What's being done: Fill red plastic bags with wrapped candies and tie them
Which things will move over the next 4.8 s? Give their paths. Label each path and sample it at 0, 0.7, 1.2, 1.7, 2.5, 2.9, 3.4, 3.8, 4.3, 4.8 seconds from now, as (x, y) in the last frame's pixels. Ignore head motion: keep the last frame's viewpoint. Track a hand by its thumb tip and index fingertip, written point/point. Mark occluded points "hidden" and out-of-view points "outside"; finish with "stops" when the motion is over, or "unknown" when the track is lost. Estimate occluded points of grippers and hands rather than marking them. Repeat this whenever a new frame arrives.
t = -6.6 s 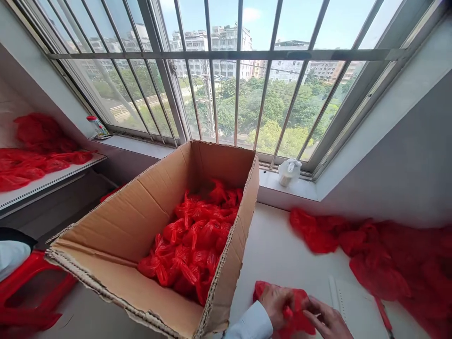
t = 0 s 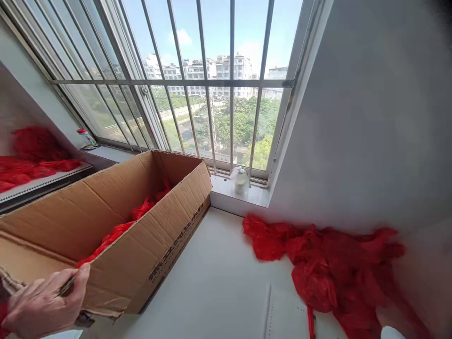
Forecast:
red plastic bag of candies: hidden (234, 300) (222, 316) (220, 316) (209, 326) (209, 329) (208, 327) (210, 316) (209, 323) (206, 320)

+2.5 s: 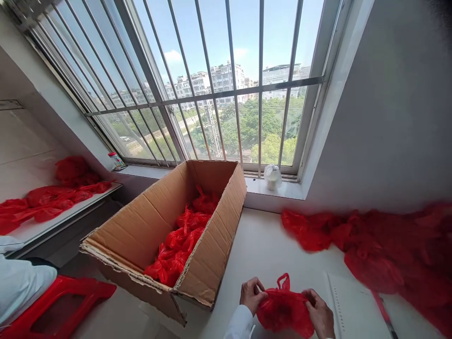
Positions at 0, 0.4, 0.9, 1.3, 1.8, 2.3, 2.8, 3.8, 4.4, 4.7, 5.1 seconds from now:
red plastic bag of candies: (284, 311) (283, 314) (282, 312) (283, 301) (289, 304) (286, 301) (290, 291) (291, 301) (292, 307) stops
left hand: (268, 299)/(267, 297) (261, 306)/(260, 286) (269, 302)/(275, 296) unknown
right hand: (303, 303)/(300, 302) (307, 317)/(297, 295) (296, 296)/(288, 295) (307, 283)/(304, 285) (296, 281)/(295, 285) (315, 283)/(313, 283) (318, 275)/(312, 272) (311, 332)/(302, 313) (279, 290)/(276, 290) unknown

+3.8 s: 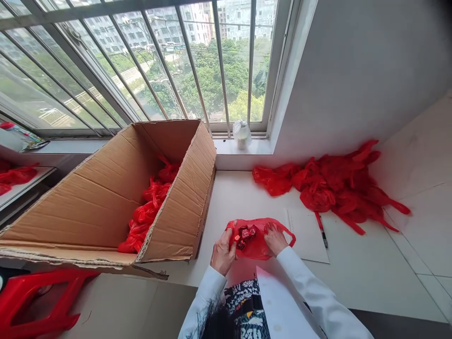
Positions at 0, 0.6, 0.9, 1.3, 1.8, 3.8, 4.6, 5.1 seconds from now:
red and gold wrapped candy: hidden hidden hidden hidden hidden hidden (257, 238) (270, 215)
left hand: (233, 243)/(239, 226) (235, 247)/(241, 234) (237, 246)/(243, 226) (236, 247)/(241, 225) (237, 243)/(241, 223) (233, 247)/(238, 226) (236, 245)/(243, 229) (233, 231)/(229, 237)
right hand: (269, 253)/(263, 243) (247, 233)/(244, 234) unknown

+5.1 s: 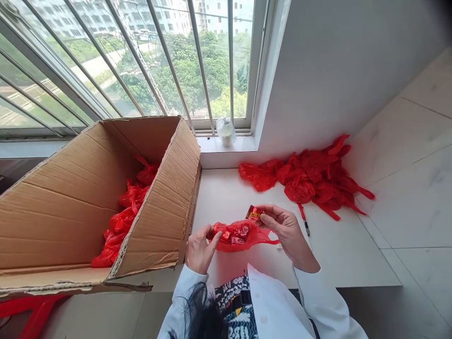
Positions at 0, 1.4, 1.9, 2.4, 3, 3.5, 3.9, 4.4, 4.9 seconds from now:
red plastic bag of candies: (239, 235) (253, 211) stops
red and gold wrapped candy: (255, 214) (281, 172) (278, 182) (279, 189) (272, 181) (281, 182) (275, 184) (266, 180) (254, 186)
left hand: (219, 233)/(216, 240) (277, 172)/(274, 168) (256, 170)/(265, 173) (286, 194)/(284, 186) (283, 188)/(274, 183) (277, 186)/(276, 186) (277, 191)/(272, 187) (262, 190)/(258, 183) (258, 188)/(251, 188)
right hand: (262, 214)/(255, 209) (292, 173)/(287, 163) (290, 172)/(286, 165) (264, 187)/(264, 196) (283, 179)/(282, 183) (289, 182)/(291, 179) (281, 185)/(287, 174) (267, 189)/(264, 180) (266, 189)/(274, 165)

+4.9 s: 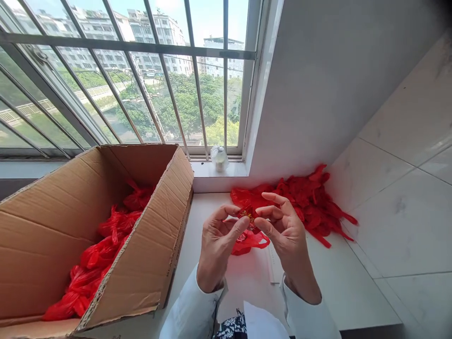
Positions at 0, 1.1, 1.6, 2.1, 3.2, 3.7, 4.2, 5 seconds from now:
red plastic bag of candies: (247, 242) (247, 242) (247, 242) (247, 242) (247, 242) (247, 242) (247, 242) (236, 236)
left hand: (250, 219)/(245, 219) (254, 229)/(250, 223) (252, 224)/(248, 221) (246, 223)/(245, 226) (247, 222)/(242, 219) (244, 220)/(242, 219) (238, 216)/(238, 217) (221, 230)/(220, 237)
right hand: (257, 220)/(264, 197) (256, 227)/(256, 217) (255, 224)/(253, 217) (261, 221)/(259, 214) (249, 218)/(249, 215) (249, 218)/(249, 216) (249, 218)/(249, 215) (245, 235)/(242, 236)

